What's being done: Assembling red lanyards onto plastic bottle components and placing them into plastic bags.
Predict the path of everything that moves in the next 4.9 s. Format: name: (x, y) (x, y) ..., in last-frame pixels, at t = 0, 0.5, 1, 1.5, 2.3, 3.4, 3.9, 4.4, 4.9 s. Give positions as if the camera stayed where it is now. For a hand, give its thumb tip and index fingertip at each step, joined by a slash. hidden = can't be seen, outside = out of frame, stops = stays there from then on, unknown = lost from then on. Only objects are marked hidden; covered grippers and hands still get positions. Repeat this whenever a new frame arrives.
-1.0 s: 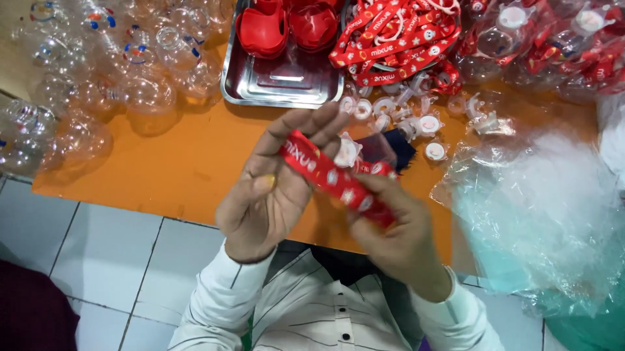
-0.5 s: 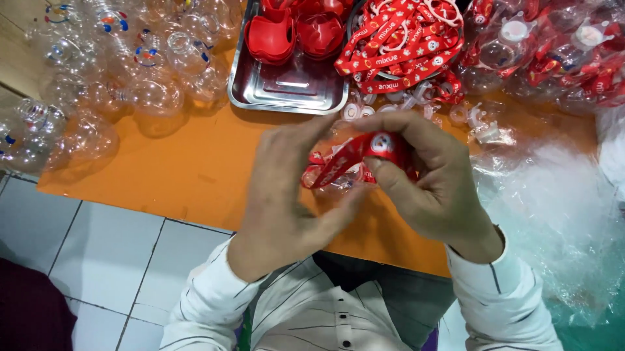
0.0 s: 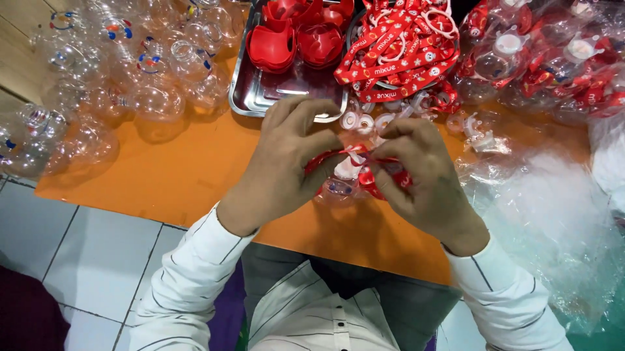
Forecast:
red printed lanyard: (369, 170) (363, 164) (349, 158) (347, 158) (317, 172) (337, 154) (334, 162) (338, 160) (340, 156)
left hand: (346, 152)/(338, 148) (326, 146)/(323, 148) (324, 156)/(319, 155) (324, 151)/(319, 150) (308, 144)/(326, 113) (316, 180)/(327, 160) (315, 176)/(323, 169) (318, 187)/(328, 173) (333, 190)/(330, 189)
right hand: (375, 164)/(375, 152) (368, 145)/(370, 146) (367, 156)/(363, 156) (367, 152)/(366, 149) (362, 154)/(353, 130) (323, 188)/(333, 148) (332, 178)/(327, 137) (346, 153)/(333, 139) (352, 150)/(332, 130)

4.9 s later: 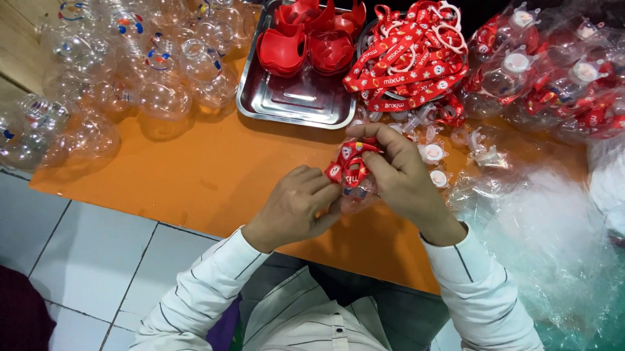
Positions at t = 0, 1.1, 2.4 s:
red printed lanyard: (352, 164) (355, 159) (342, 155)
clear bottle with white cap in a plastic bag: (359, 181) (360, 177) (356, 160)
left hand: (343, 197)/(340, 196) (345, 191)/(348, 186) (325, 198)/(336, 184)
right hand: (365, 158)/(345, 137) (363, 149)/(357, 115) (342, 186)/(334, 171)

